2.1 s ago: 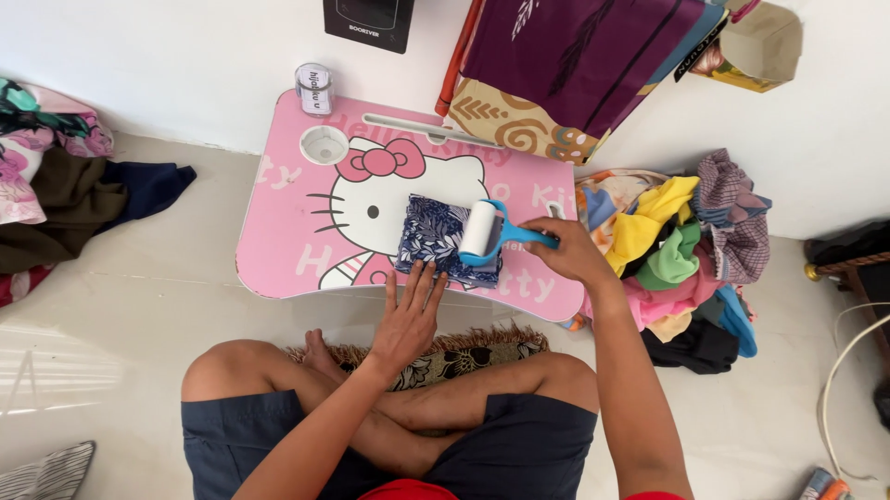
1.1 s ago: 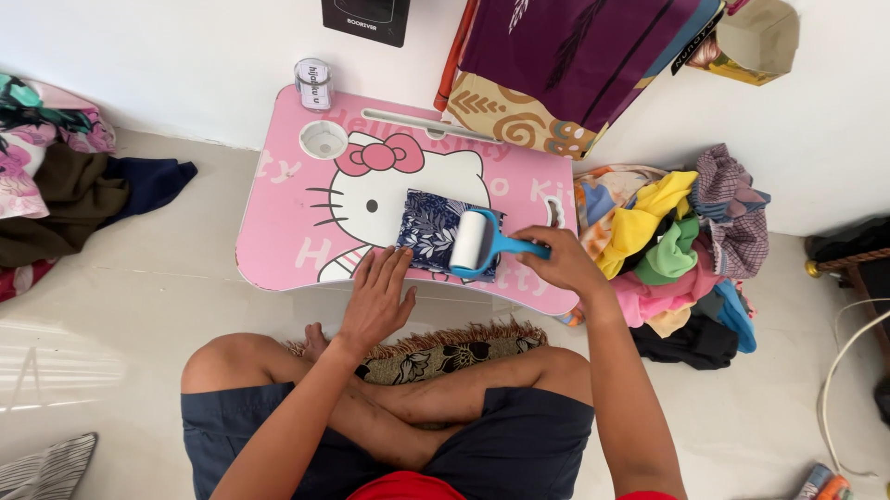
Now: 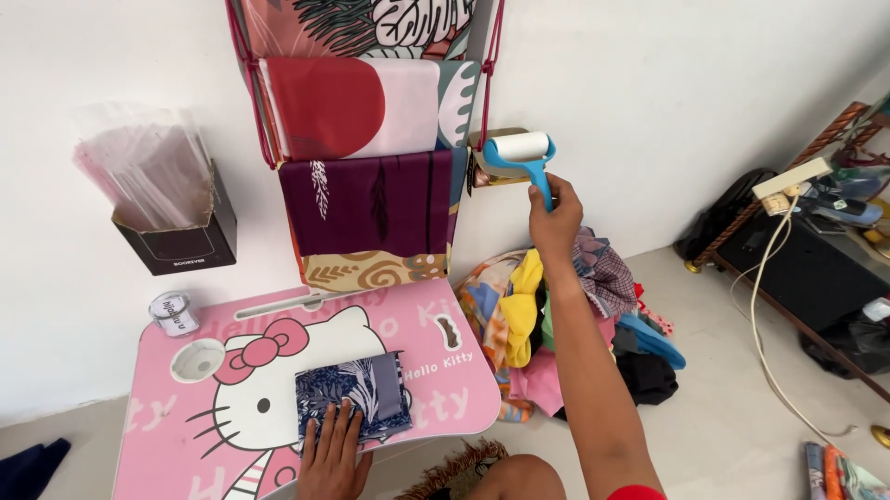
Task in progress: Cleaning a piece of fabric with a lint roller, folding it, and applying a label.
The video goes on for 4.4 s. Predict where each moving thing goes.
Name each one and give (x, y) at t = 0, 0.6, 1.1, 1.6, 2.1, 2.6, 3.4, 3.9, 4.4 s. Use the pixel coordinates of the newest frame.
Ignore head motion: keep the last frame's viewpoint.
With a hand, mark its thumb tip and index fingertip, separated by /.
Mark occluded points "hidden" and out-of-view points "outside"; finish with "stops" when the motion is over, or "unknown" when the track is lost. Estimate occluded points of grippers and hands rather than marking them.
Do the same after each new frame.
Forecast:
blue lint roller: (530, 164) (525, 179) (525, 179) (525, 179) (525, 179) (525, 179) (525, 179) (522, 180) (512, 276)
navy floral fabric: (353, 399) (353, 399) (383, 394) (355, 403) (348, 387) (357, 380) (358, 388) stops
left hand: (372, 455)/(358, 415) (356, 445)/(362, 425) (349, 419)/(345, 402) (322, 400)/(298, 398) (372, 451)/(339, 437) (330, 422)/(317, 400) (324, 450)/(317, 430) (325, 455)/(320, 438) (326, 464)/(321, 437)
right hand: (534, 189)/(543, 177) (510, 268)/(535, 249) (406, 411)/(406, 389) (360, 402)/(371, 374) (370, 376)/(376, 355) (381, 417)/(378, 395) (418, 399)/(424, 361) (521, 205)/(546, 182) (513, 318)/(523, 287)

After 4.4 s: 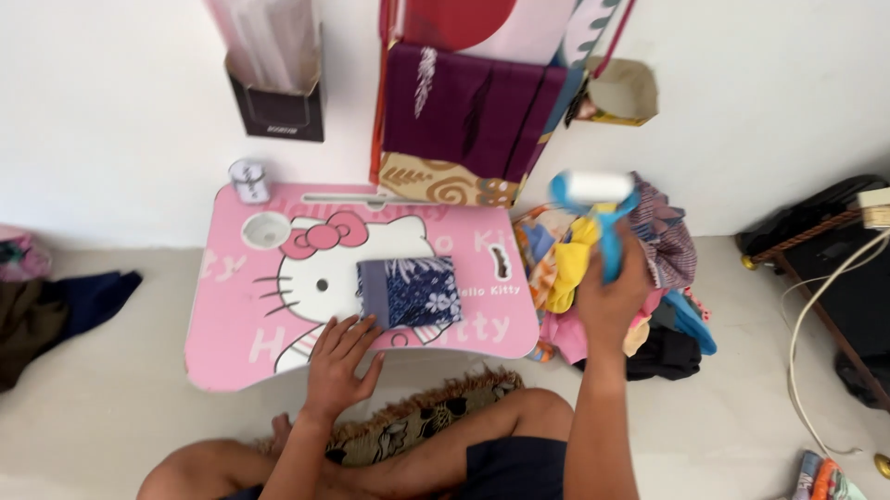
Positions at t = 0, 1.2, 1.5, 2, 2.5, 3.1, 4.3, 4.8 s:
blue lint roller: (604, 215) (415, 327) (395, 290) (437, 270) (415, 289) (456, 289) (395, 271) (467, 272)
left hand: (379, 352)/(378, 327) (366, 341)/(355, 320) (373, 345)/(368, 327) (372, 343)/(367, 324) (369, 339)/(359, 317) (371, 338)/(366, 325) stops
right hand: (598, 256)/(619, 226) (428, 355)/(423, 328) (404, 313)/(404, 289) (456, 296)/(450, 268) (443, 295)/(425, 282) (483, 300)/(469, 283) (421, 273)/(408, 261) (493, 283)/(482, 265)

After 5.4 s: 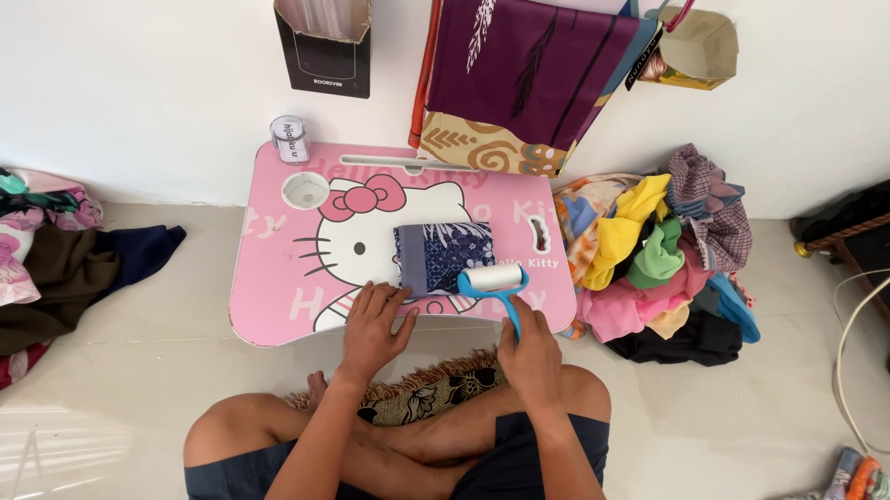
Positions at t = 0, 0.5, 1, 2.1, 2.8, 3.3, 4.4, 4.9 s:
blue lint roller: (501, 293) (487, 229) (440, 287) (520, 282) (744, 113) (718, 79) (710, 83) (710, 83)
left hand: (416, 307)/(408, 289) (416, 307)/(408, 286) (398, 299)/(392, 279) (411, 304)/(410, 289) (407, 300)/(409, 282) (405, 297)/(408, 283) (382, 277)/(372, 263) (286, 127)/(282, 112)
right hand: (510, 321)/(511, 296) (496, 253)/(496, 232) (455, 311)/(451, 289) (547, 300)/(531, 281) (714, 160)/(748, 133) (699, 118)/(722, 89) (523, 290)/(514, 277) (523, 293)/(523, 276)

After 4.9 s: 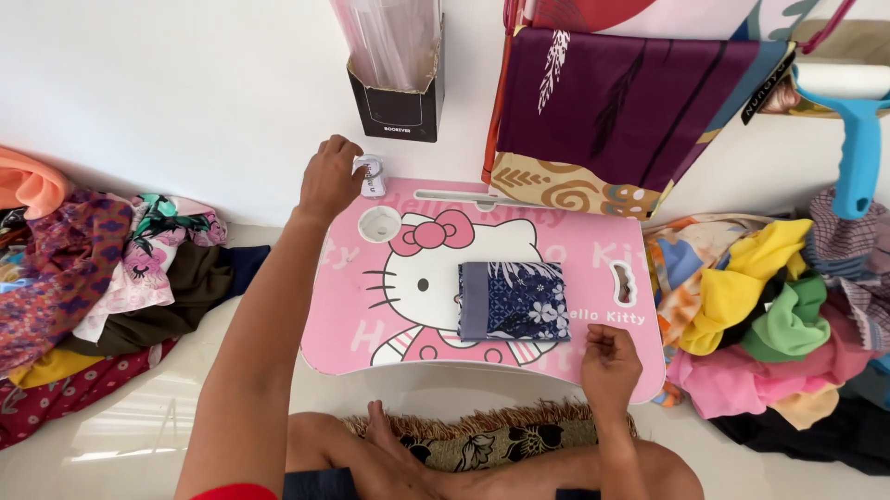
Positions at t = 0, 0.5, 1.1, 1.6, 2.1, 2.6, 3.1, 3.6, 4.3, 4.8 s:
navy floral fabric: (513, 301) (513, 301) (513, 301) (513, 301) (513, 301) (514, 310) (504, 317) (506, 306) (527, 319) (529, 335)
white hijabku label: hidden hidden (348, 159) (509, 274) (513, 280) (504, 285) (493, 294) (583, 318) (565, 307) (540, 312)
left hand: (360, 169)/(357, 156) (361, 161)/(357, 166) (337, 161)/(336, 150) (499, 274)/(501, 266) (502, 278)/(503, 261) (486, 302)/(477, 279) (480, 323)/(460, 294) (497, 383)/(502, 318) (581, 425)/(573, 376) (515, 389)/(508, 340)
right hand: (593, 348)/(593, 329) (591, 347)/(590, 328) (592, 345)/(586, 331) (589, 341)/(580, 330) (590, 340)/(581, 330) (564, 323)/(566, 318) (503, 301)/(497, 292) (567, 319)/(577, 322) (577, 320)/(579, 307) (554, 319)/(547, 312)

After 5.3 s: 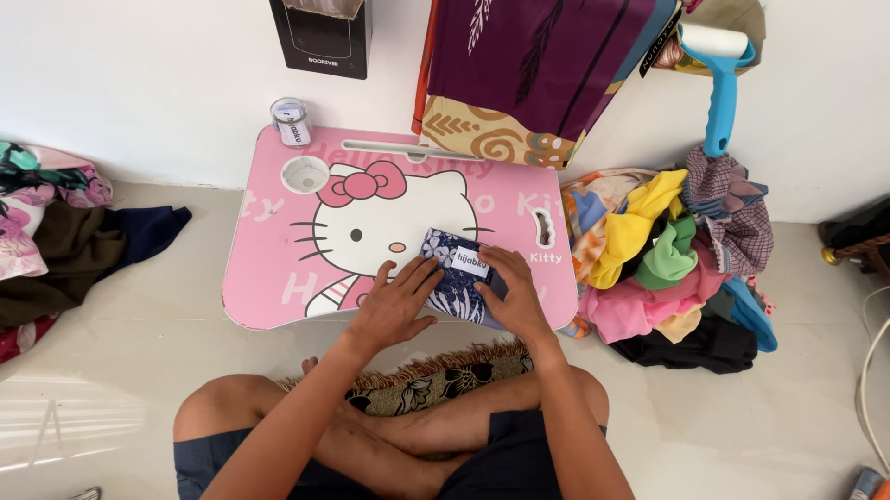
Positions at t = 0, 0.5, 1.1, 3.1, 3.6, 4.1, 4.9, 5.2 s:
navy floral fabric: (463, 278) (466, 280) (473, 262) (450, 252) (448, 249) (448, 249) (458, 245) (458, 255)
clear plastic bag: hidden hidden hidden hidden hidden hidden (391, 236) (379, 257)
left hand: (432, 318)/(441, 271) (413, 306)/(436, 270) (428, 265)/(429, 249) outside unknown
right hand: (475, 281)/(475, 252) (487, 321)/(478, 286) (506, 279)/(507, 274) (458, 261)/(450, 235) (457, 257)/(446, 235) (459, 255)/(446, 234) (464, 261)/(463, 230) (463, 265)/(474, 244)

